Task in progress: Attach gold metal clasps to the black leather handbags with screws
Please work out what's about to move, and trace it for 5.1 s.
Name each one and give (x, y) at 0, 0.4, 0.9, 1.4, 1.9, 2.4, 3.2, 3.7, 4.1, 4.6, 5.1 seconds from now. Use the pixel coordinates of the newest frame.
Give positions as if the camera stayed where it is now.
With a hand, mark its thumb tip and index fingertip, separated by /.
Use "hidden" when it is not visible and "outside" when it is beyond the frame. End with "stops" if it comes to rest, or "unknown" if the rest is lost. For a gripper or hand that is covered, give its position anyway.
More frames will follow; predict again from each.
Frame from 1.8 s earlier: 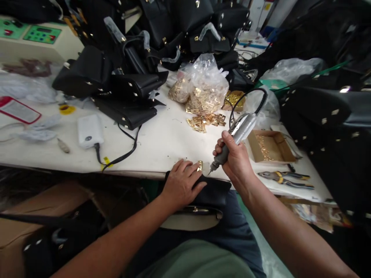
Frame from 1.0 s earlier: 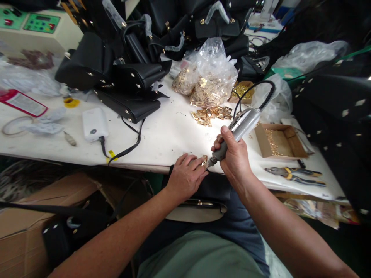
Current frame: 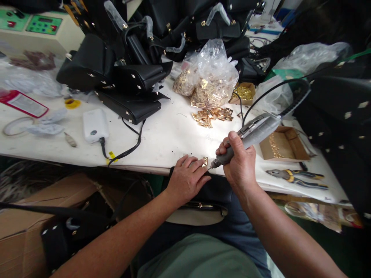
grey electric screwdriver: (245, 140) (238, 130) (229, 132) (226, 131) (270, 117) (291, 107) (292, 108) (238, 141) (239, 142) stops
right hand: (230, 132)/(230, 143) (216, 128)/(215, 141) (205, 135)/(208, 145) (203, 137)/(206, 147) (238, 122)/(234, 134) (272, 102)/(269, 116) (275, 101)/(270, 117) (231, 133)/(228, 146) (231, 133)/(228, 147) (231, 136)/(228, 149) (232, 136)/(229, 149)

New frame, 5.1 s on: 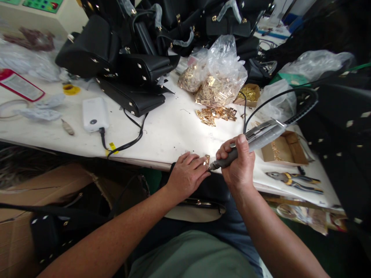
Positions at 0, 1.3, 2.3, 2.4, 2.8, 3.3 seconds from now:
grey electric screwdriver: (248, 143) (251, 144) (246, 138) (245, 139) (235, 139) (230, 136)
right hand: (241, 135)/(235, 148) (242, 137)/(235, 149) (228, 134)/(223, 149) (225, 136)/(221, 150) (207, 143)/(210, 153) (203, 143)/(208, 153)

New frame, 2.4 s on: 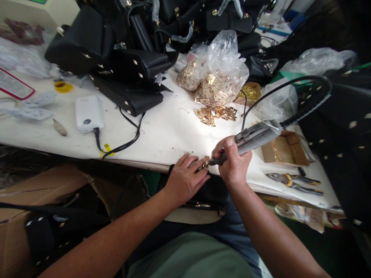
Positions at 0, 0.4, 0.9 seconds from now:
grey electric screwdriver: (247, 141) (237, 142) (231, 139)
right hand: (225, 139)/(221, 153) (207, 146)/(210, 155) (202, 145)/(207, 155)

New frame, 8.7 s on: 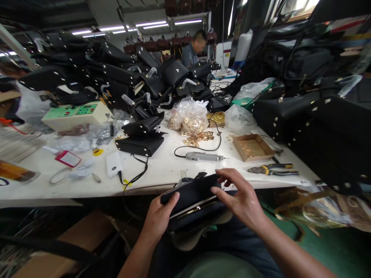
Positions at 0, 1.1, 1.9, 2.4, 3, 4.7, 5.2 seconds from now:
black leather handbag: (194, 205) (156, 241) (165, 230) (171, 225) (194, 203) hidden (177, 183)
left hand: (179, 193)/(181, 191) (187, 216)/(193, 214) unknown

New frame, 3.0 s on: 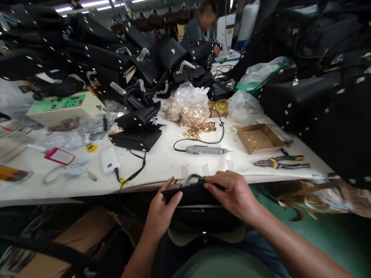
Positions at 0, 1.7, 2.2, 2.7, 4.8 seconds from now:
black leather handbag: (197, 208) hidden (194, 173) (200, 185) hidden

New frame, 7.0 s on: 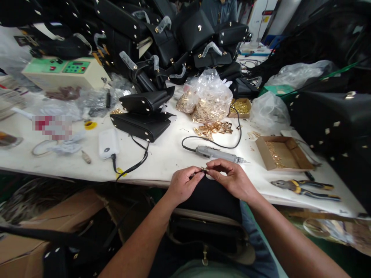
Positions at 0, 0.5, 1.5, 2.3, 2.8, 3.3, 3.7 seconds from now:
left hand: (203, 173)/(205, 175) (202, 175)/(201, 167) (201, 172)/(203, 167) (202, 169)/(203, 169) (204, 167)/(204, 168) (205, 167)/(205, 168) (206, 176)/(207, 170)
right hand: (209, 172)/(208, 167) (209, 171)/(203, 162) (207, 168)/(200, 165) (206, 168)/(199, 166) (207, 167)/(199, 165) (210, 167)/(202, 165) (210, 167)/(203, 169)

